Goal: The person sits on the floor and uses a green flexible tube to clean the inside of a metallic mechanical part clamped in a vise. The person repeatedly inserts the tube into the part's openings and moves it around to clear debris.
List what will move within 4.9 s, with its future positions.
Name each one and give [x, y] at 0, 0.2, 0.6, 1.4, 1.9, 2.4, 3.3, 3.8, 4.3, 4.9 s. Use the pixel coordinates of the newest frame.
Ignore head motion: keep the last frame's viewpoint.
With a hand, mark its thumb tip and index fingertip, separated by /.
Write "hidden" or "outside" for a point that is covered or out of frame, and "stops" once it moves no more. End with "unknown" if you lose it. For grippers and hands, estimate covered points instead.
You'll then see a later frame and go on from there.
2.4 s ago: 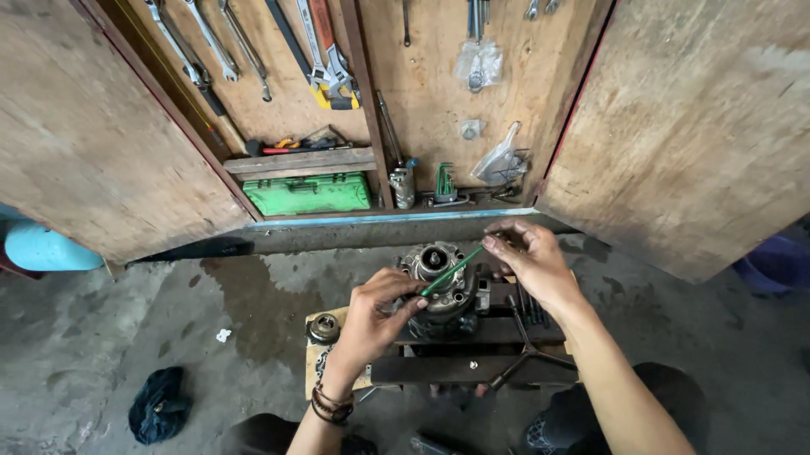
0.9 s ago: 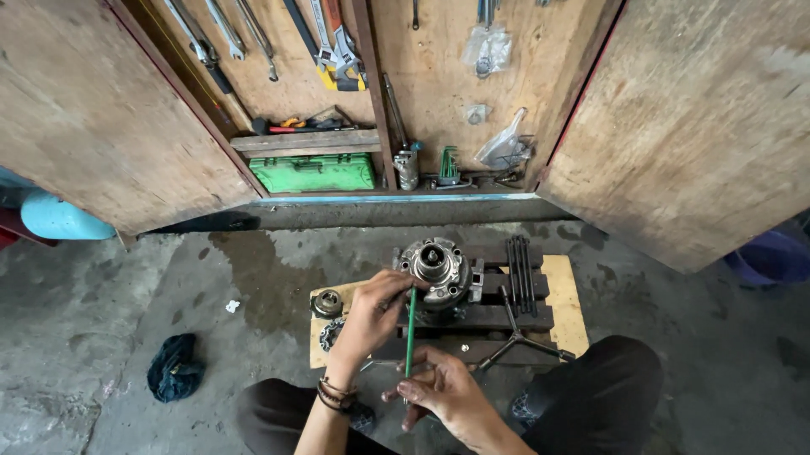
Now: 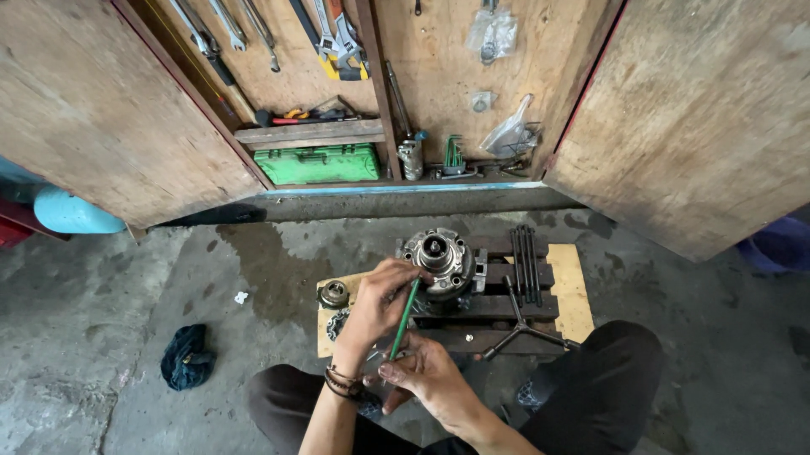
green L-shaped hex key: [405, 320] [402, 317] [392, 311] [396, 308] [458, 264] [452, 263] [405, 312] [450, 297] [454, 254] [414, 318]
left hand: [413, 293]/[427, 276] [412, 295]/[428, 276] [415, 285]/[425, 273] [417, 290]/[432, 278] [427, 280]/[427, 271] [419, 275]/[420, 267] [413, 288]/[429, 269] [420, 283]/[426, 269] [426, 275]/[424, 267] [410, 284]/[424, 267]
right hand: [383, 373]/[377, 356] [375, 365]/[367, 348] [360, 355]/[355, 339] [361, 346]/[353, 343] [499, 256]/[497, 254] [501, 258]/[494, 259] [385, 355]/[380, 348] [478, 325]/[464, 328] [491, 233]/[490, 229] [408, 368]/[401, 361]

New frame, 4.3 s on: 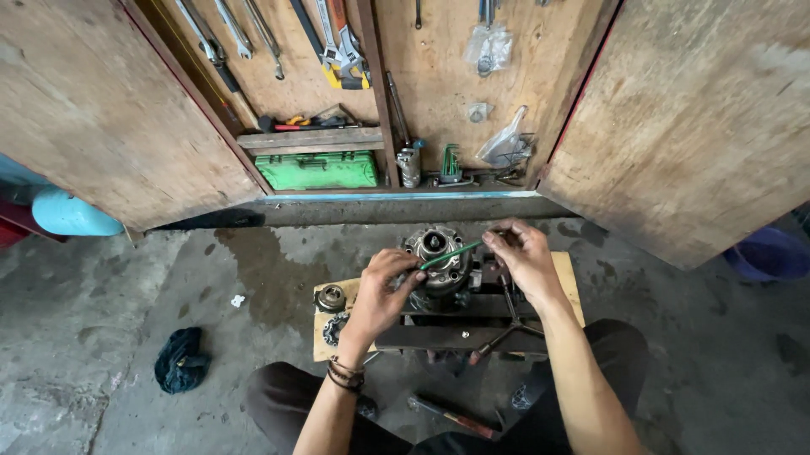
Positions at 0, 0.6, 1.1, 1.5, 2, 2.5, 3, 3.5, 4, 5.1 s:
green L-shaped hex key: [452, 254] [413, 316] [405, 312] [454, 266] [451, 268] [416, 319] [413, 317] [456, 287] [452, 257] [415, 320]
left hand: [425, 274]/[423, 266] [409, 283]/[422, 266] [412, 287]/[425, 270] [423, 276]/[423, 270] [417, 273]/[418, 266] [417, 282]/[426, 274] stops
right hand: [488, 235]/[487, 231] [406, 365]/[399, 358] [387, 358]/[383, 354] [492, 259]/[489, 257] [492, 266]/[487, 261] [410, 361]/[402, 352] [405, 358]/[397, 353] [491, 308]/[484, 299] [487, 242]/[487, 235] [406, 366]/[405, 363]

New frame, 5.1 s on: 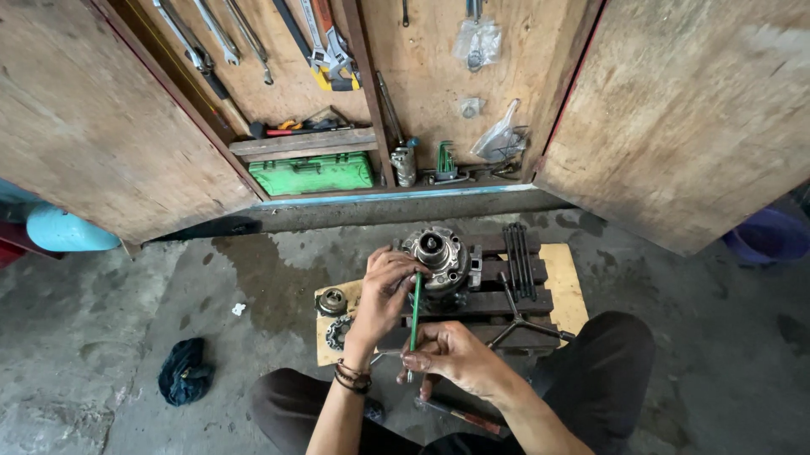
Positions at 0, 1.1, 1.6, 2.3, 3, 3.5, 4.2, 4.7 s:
green L-shaped hex key: [415, 317] [456, 254] [426, 313] [415, 316] [459, 272] [454, 254] [520, 288] [507, 296]
right hand: [408, 364]/[407, 361] [496, 232]/[492, 229] [433, 369]/[424, 363] [405, 370]/[400, 361] [499, 277]/[496, 272] [491, 237]/[491, 231] [569, 275]/[563, 270] [555, 280]/[548, 278]

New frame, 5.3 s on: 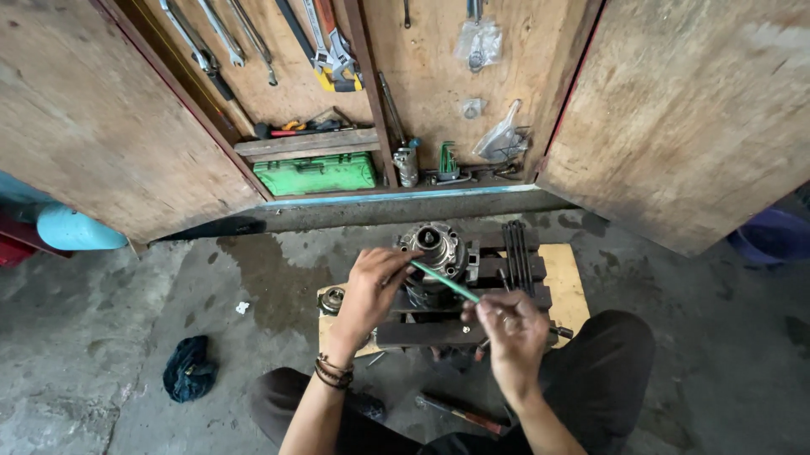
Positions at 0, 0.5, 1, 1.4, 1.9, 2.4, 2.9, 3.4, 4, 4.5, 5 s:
green L-shaped hex key: [447, 282] [419, 314] [408, 316] [403, 315] [455, 288] [448, 248] [446, 285] [410, 317] [404, 313] [428, 308] [450, 251]
right hand: [482, 312]/[478, 302] [415, 371]/[423, 350] [395, 374]/[405, 354] [385, 376]/[392, 352] [497, 319]/[491, 310] [482, 221]/[481, 215] [487, 317]/[473, 305] [403, 373]/[391, 356] [392, 369]/[384, 357] [435, 359]/[418, 337] [489, 227]/[490, 225]

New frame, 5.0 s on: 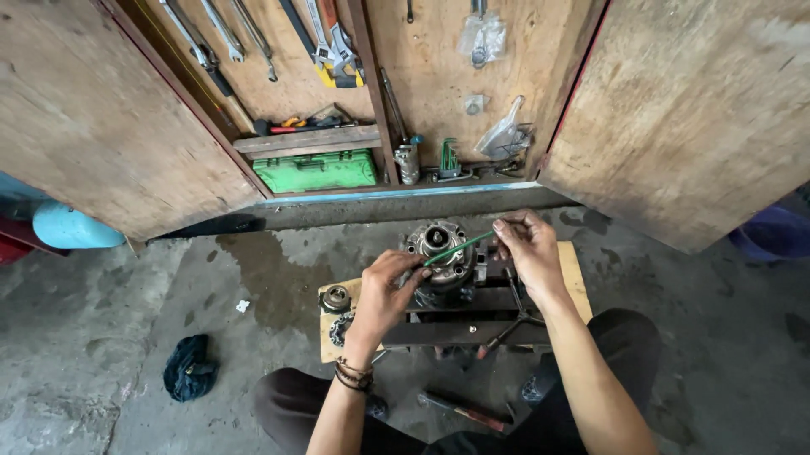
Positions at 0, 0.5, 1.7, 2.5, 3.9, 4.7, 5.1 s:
green L-shaped hex key: [458, 248] [460, 260] [438, 304] [467, 267] [424, 319] [462, 271] [460, 247]
right hand: [497, 224]/[497, 222] [513, 252]/[513, 250] [449, 356]/[433, 347] [514, 271]/[511, 269] [417, 375]/[406, 370] [505, 270]/[499, 277] [495, 223]/[494, 221]

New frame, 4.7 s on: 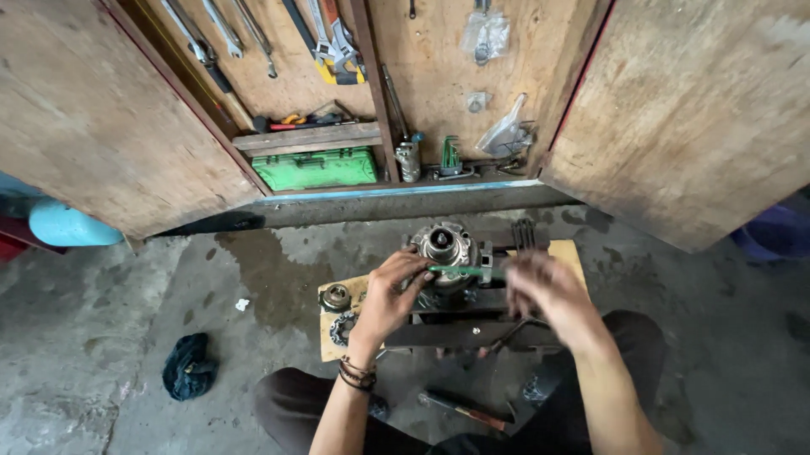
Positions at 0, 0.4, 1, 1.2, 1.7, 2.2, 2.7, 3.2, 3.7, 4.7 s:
green L-shaped hex key: [464, 270] [462, 246] [448, 315] [431, 317] [440, 310] [461, 246] [456, 304] [426, 318] [423, 315] [467, 270]
right hand: [508, 269]/[502, 276] [498, 221]/[496, 218] [465, 368]/[447, 354] [433, 376]/[422, 363] [451, 361]/[439, 351] [498, 225]/[497, 219] [493, 356]/[468, 322] [420, 378]/[409, 364] [417, 372]/[405, 360] [522, 278]/[508, 272]

